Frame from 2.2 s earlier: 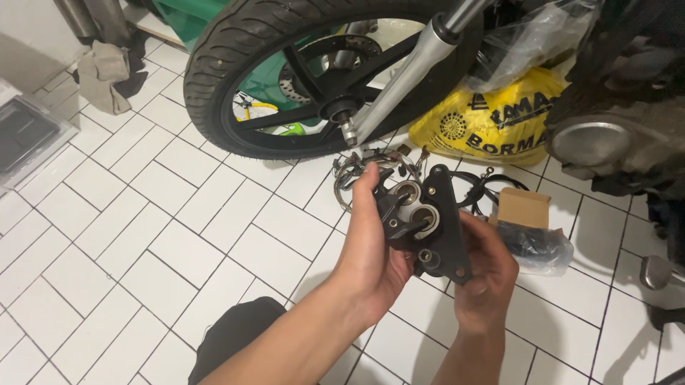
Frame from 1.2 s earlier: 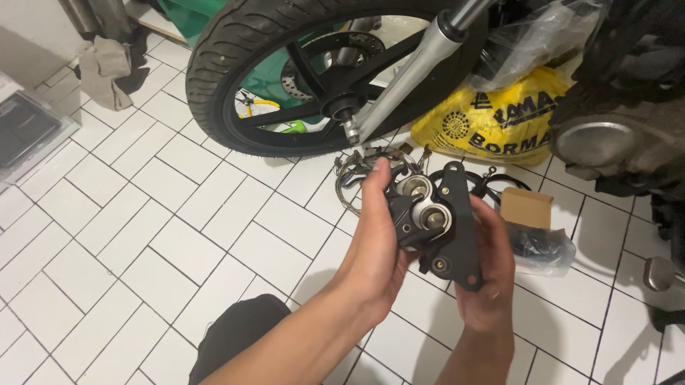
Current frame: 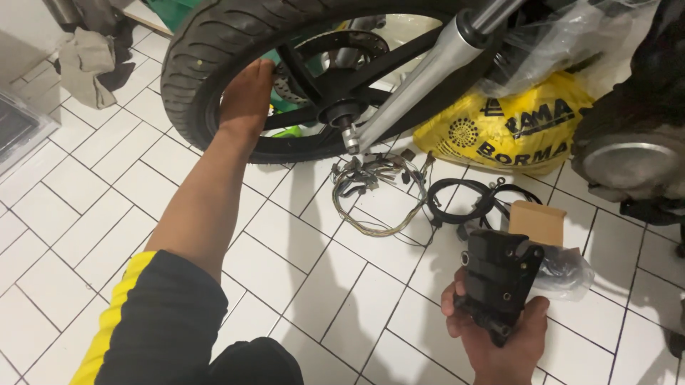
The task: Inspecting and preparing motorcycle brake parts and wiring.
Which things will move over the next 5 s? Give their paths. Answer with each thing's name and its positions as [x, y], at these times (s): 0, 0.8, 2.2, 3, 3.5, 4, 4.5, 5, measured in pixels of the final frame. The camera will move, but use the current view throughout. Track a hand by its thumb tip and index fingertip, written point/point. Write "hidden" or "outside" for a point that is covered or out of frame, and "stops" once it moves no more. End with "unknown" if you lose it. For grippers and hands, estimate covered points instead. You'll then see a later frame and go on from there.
black brake caliper with bracket: [499, 280] [501, 264] [509, 307] [500, 303] [499, 302] [498, 302] [495, 299] [503, 297]
left hand: [267, 78]/[269, 73] [515, 246]/[469, 231] [467, 237]/[523, 280] [454, 236]/[516, 274] [450, 237]/[511, 277] [450, 238]/[507, 272] [442, 242]/[497, 268] [485, 308]/[493, 243]
right hand: [555, 303]/[478, 257] [564, 276]/[504, 238] [573, 314]/[549, 284] [563, 310]/[540, 282] [561, 309]/[538, 282] [560, 308]/[535, 281] [559, 309]/[534, 280] [565, 347]/[547, 281]

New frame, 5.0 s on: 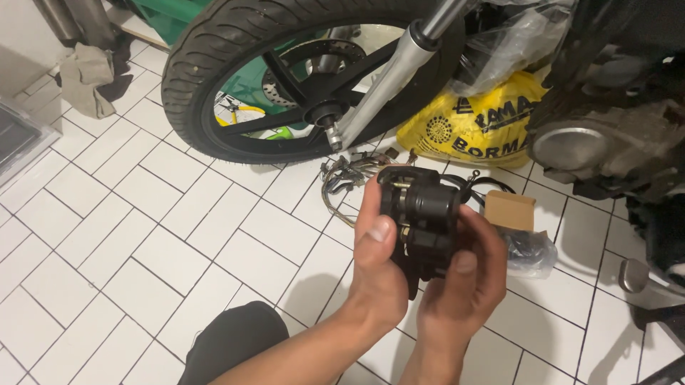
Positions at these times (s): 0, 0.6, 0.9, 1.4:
black brake caliper with bracket: [422, 222] [413, 218] [386, 217] [387, 221]
left hand: [386, 214]/[416, 182] [374, 195]/[408, 192] [329, 196]/[384, 196] [332, 200]/[387, 200]
right hand: [469, 257]/[469, 216] [429, 241]/[446, 202] [399, 250]/[430, 195] [408, 238]/[417, 212]

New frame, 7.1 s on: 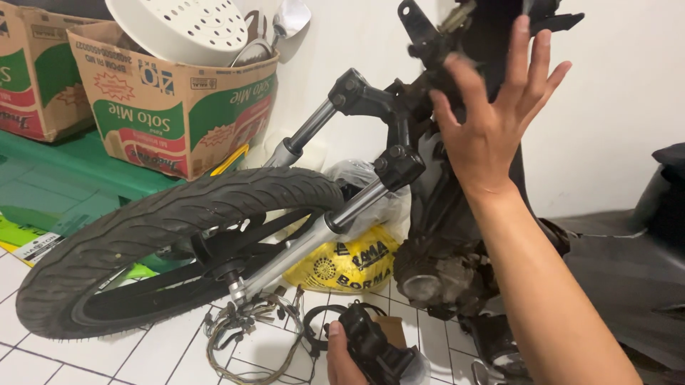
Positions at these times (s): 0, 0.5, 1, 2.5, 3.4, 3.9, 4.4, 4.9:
black brake caliper with bracket: hidden hidden [349, 361] [334, 326] [326, 316] [329, 316] [332, 315] [335, 314]
right hand: [438, 98]/[452, 78] [397, 121]/[422, 70] [439, 255]/[430, 276] [366, 322]/[351, 307] [370, 320]/[359, 310] [378, 311]/[359, 285] [373, 312]/[358, 283] [378, 334]/[361, 308]

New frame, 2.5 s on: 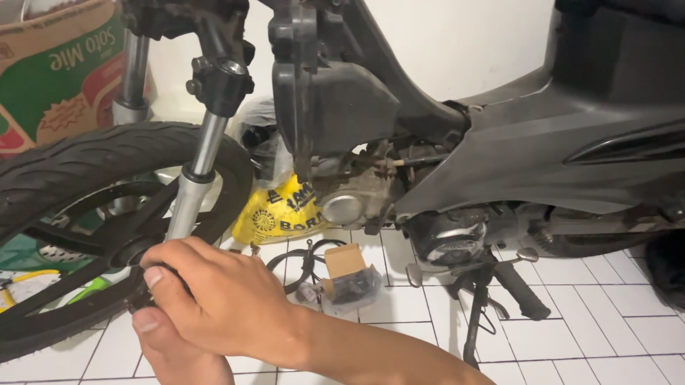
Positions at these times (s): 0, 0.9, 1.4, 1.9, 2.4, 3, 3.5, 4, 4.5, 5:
black brake caliper with bracket: [150, 291] [161, 281] [158, 279] [155, 278] [152, 277] [164, 283] [164, 284] [172, 285] [170, 283] [185, 273]
left hand: [134, 311]/[176, 263] [158, 294]/[184, 261] unknown
right hand: [154, 279]/[150, 266] [165, 275]/[167, 266] [189, 260]/[183, 236] [184, 263]/[180, 235] [166, 288]/[175, 262] [159, 282]/[159, 269] [157, 280]/[156, 266] [153, 282]/[152, 268] [153, 279]/[152, 268] [163, 276]/[163, 263]

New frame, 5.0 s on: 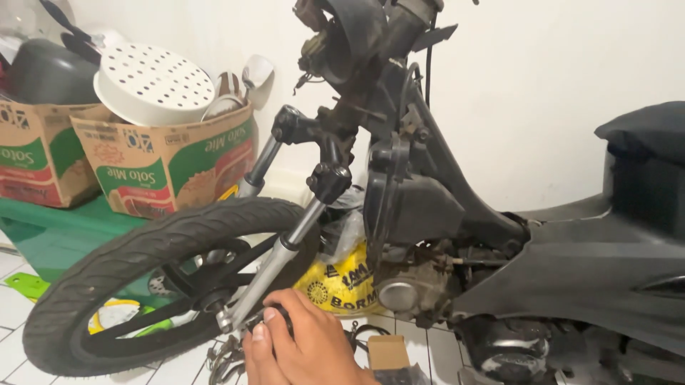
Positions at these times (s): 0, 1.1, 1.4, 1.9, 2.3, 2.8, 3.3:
black brake caliper with bracket: [272, 317] [260, 317] stops
left hand: [264, 328]/[260, 317] [261, 331]/[275, 321] [254, 328]/[274, 316] [253, 330]/[274, 315] [253, 330]/[275, 313] [262, 329]/[275, 320] [265, 363]/[271, 350]
right hand: [271, 313]/[269, 303] [269, 315]/[263, 307] [269, 316]/[261, 307] [265, 317]/[260, 307] [266, 317]/[261, 307] [267, 318]/[259, 309] [258, 326]/[263, 314]

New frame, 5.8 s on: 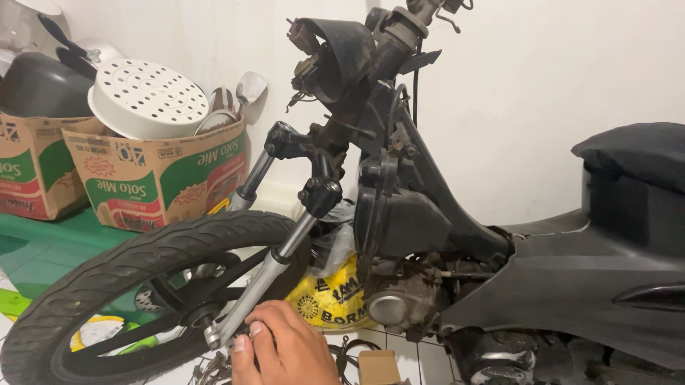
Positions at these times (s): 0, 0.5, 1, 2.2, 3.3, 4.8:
black brake caliper with bracket: [247, 332] [244, 329] [271, 368] [273, 360] [274, 359] [283, 359]
right hand: [244, 342]/[257, 333] [240, 338]/[254, 331] [260, 335]/[243, 328] [297, 284]/[293, 270] [285, 263]/[291, 251] [310, 212]/[337, 191]

